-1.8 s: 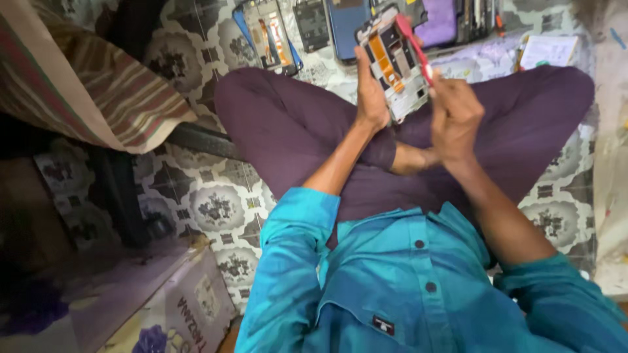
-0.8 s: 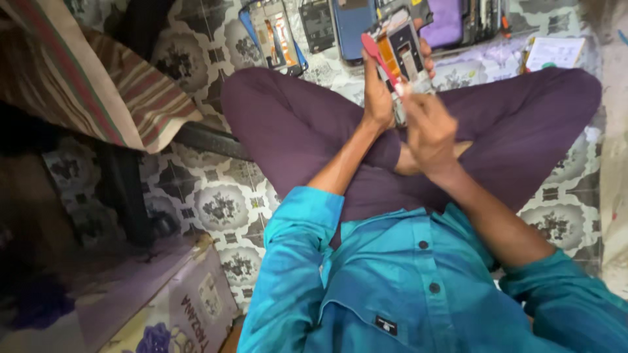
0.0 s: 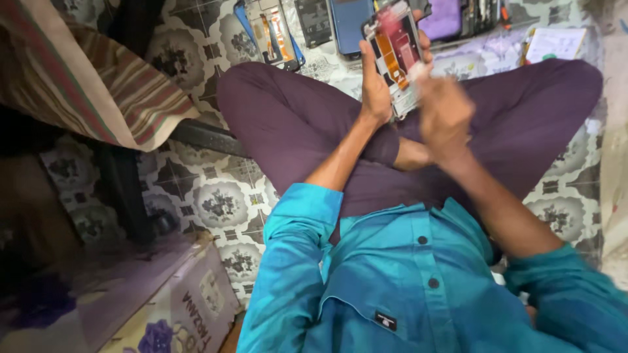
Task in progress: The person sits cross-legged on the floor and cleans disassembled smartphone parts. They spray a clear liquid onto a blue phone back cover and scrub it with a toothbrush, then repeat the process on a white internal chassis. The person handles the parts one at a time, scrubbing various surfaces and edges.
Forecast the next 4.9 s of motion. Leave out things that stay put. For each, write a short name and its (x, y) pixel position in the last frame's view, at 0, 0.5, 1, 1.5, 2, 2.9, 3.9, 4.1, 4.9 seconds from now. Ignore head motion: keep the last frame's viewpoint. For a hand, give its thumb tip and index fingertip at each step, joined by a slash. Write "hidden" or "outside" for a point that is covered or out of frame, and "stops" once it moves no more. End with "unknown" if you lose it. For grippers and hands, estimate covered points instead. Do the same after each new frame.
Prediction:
white phone chassis with orange ribbon cable: (397, 57) (395, 67) (374, 56) (367, 58) (368, 58) (391, 69) (398, 62) (401, 67) (387, 63)
red and white toothbrush: (415, 68) (429, 66) (427, 121) (412, 135) (400, 121) (398, 67) (406, 83) (433, 59) (436, 90)
left hand: (359, 49)/(412, 37) (349, 48)/(403, 31) (327, 47)/(380, 15) (320, 50)/(367, 16) (325, 47)/(370, 17) (343, 63)/(399, 33) (360, 52)/(413, 30) (360, 48)/(421, 46) (345, 49)/(399, 35)
right hand: (429, 91)/(424, 80) (438, 99)/(433, 83) (444, 140)/(438, 125) (431, 151)/(426, 138) (416, 143)/(411, 128) (409, 94)/(404, 81) (428, 93)/(424, 83) (442, 82)/(437, 72) (443, 108)/(440, 92)

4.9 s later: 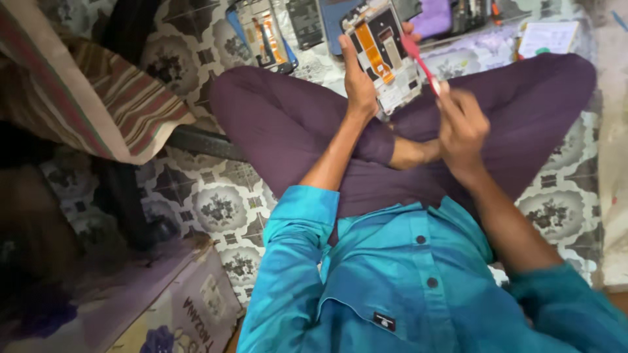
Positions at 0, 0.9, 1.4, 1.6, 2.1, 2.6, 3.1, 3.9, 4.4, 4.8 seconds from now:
white phone chassis with orange ribbon cable: (385, 56) (365, 50) (363, 51) (364, 50) (365, 53) (358, 49) (369, 57) (395, 62) (393, 56) (392, 57)
red and white toothbrush: (435, 83) (417, 120) (419, 118) (404, 120) (428, 98) (421, 115) (403, 113) (403, 74) (412, 75) (414, 59)
left hand: (341, 42)/(396, 27) (317, 43)/(368, 15) (315, 46)/(359, 11) (315, 44)/(363, 14) (318, 47)/(363, 16) (309, 48)/(358, 20) (318, 44)/(369, 22) (352, 49)/(404, 33) (351, 45)/(399, 25) (353, 45)/(405, 25)
right hand: (442, 101)/(439, 85) (434, 138)/(428, 127) (430, 132)/(423, 118) (424, 129)/(417, 118) (426, 123)/(424, 121) (431, 134)/(428, 121) (416, 131)/(411, 115) (419, 106)/(413, 95) (427, 92)/(420, 83) (424, 87)/(414, 70)

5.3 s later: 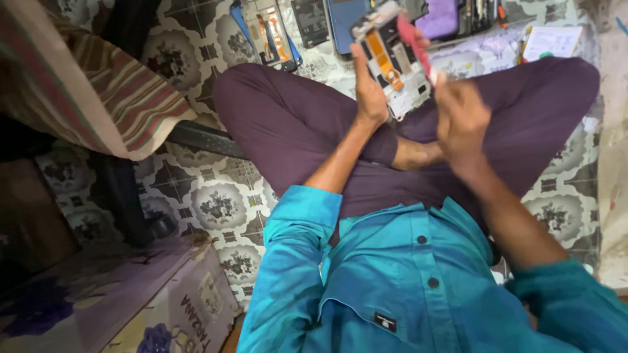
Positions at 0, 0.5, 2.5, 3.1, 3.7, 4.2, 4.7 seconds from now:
white phone chassis with orange ribbon cable: (394, 61) (378, 53) (379, 50) (388, 55) (403, 71) (409, 72) (412, 68)
red and white toothbrush: (434, 76) (438, 119) hidden (574, 68) (461, 67) (455, 63) (443, 78)
white phone battery with green sticker: (551, 43) (551, 43) (551, 43) (504, 76) (408, 74) (411, 74) (418, 79)
left hand: (348, 46)/(403, 33) (334, 41)/(391, 18) (335, 39)/(379, 14) (335, 37)/(386, 11) (356, 50)/(418, 36) (366, 57)/(422, 29) (418, 61)/(424, 34)
right hand: (443, 89)/(441, 72) (447, 131)/(444, 116) unknown

